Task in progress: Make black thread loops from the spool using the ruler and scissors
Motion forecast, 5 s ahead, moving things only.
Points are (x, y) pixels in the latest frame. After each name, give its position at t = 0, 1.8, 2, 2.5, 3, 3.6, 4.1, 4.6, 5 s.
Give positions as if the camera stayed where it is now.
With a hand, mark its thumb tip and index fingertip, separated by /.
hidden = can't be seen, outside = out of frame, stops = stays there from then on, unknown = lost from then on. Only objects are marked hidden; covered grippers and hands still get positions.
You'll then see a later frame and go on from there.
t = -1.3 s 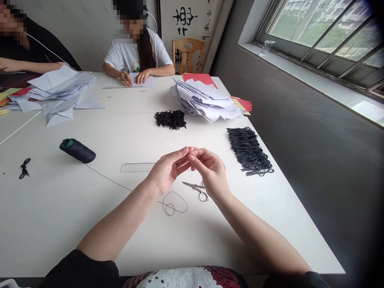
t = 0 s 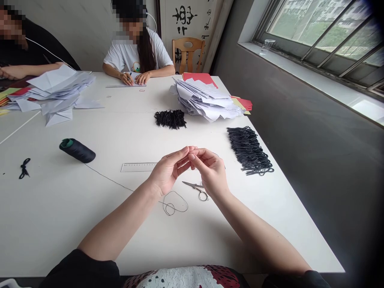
loose length of black thread: hidden (240, 198) (257, 205) (268, 208) stops
black thread strand of the spool: (123, 186) (123, 186) (123, 186) (123, 186) (144, 198) (142, 198) (141, 199) (158, 208) (161, 207)
sewing needle: hidden hidden (118, 115) (152, 130) (158, 134) (167, 141) (167, 141) (190, 157) (193, 158)
right hand: (190, 155)/(189, 155) (291, 196)/(289, 196) (263, 180)/(258, 182) (182, 197)/(180, 200) (170, 214)/(171, 215) (169, 220)/(171, 214) (173, 208)/(172, 212) (194, 162)/(196, 165) (197, 158)/(198, 161)

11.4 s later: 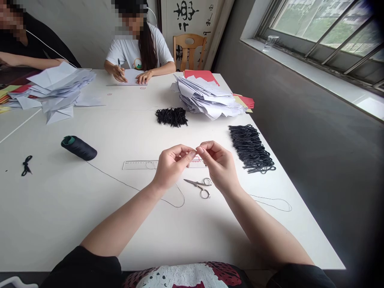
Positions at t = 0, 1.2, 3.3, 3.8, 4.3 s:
black thread spool: (79, 148) (79, 148) (50, 149) (33, 160) (58, 152)
black thread strand of the spool: (167, 202) (132, 171) (172, 135) (171, 164) (171, 195)
sewing needle: (196, 151) hidden hidden hidden (291, 142)
left hand: (197, 151)/(196, 157) (188, 151)/(184, 157) (41, 131)/(54, 142) (23, 150)/(33, 151) (83, 146)/(55, 152)
right hand: (197, 148)/(200, 152) (197, 151)/(190, 143) unknown

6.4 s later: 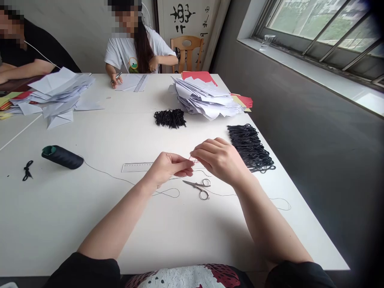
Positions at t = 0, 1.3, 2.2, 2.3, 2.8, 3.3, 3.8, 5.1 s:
small metal scissors: (199, 186) (199, 186) (199, 186) (200, 187) (203, 177) (193, 184) (190, 186) (196, 197)
left hand: (198, 161)/(195, 166) (188, 172)/(186, 178) (182, 162)/(181, 167) (182, 162)/(181, 167) (181, 164)/(181, 169) (182, 164)/(182, 170) (182, 167)/(183, 173) (182, 180)/(183, 185)
right hand: (198, 154)/(195, 159) (236, 123)/(231, 124) (210, 183)/(208, 185) (210, 187)/(206, 188) (206, 179)/(204, 180) (191, 197)/(190, 196) (185, 197)/(201, 197) (185, 176)/(179, 174)

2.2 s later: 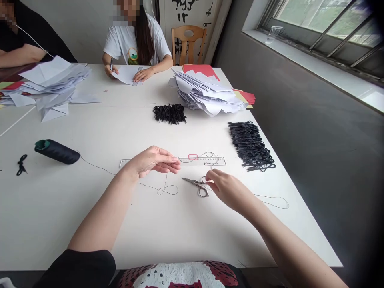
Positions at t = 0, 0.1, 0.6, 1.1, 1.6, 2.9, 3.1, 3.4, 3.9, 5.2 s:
small metal scissors: (197, 185) (199, 185) (203, 176) (191, 183) (188, 185) (195, 196) stops
left hand: (181, 160)/(180, 165) (181, 160)/(180, 165) (180, 162)/(180, 167) (182, 162)/(181, 167) (182, 164)/(182, 171) (181, 178)/(182, 183) (185, 174)/(181, 178) (178, 143)/(178, 155) (181, 164)/(178, 168) (187, 150)/(187, 158)
right hand: (209, 181)/(207, 183) (210, 184)/(205, 186) (205, 177)/(203, 178) (191, 196)/(189, 194) (184, 196)/(200, 195) (184, 174)/(178, 172) (182, 173)/(179, 176) (175, 172)/(174, 177) (185, 155)/(188, 160) (190, 147)/(188, 150)

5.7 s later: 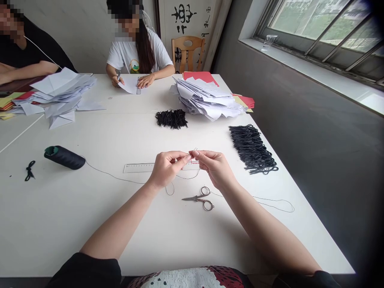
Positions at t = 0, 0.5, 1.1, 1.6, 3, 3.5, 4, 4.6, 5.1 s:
right hand: (193, 151)/(189, 156) (192, 153)/(188, 155) (191, 153)/(188, 154) (191, 153)/(189, 155) (197, 152)/(191, 157) (200, 157)/(195, 156) (200, 158)/(195, 158) (200, 157)/(197, 159) (194, 155)/(190, 155)

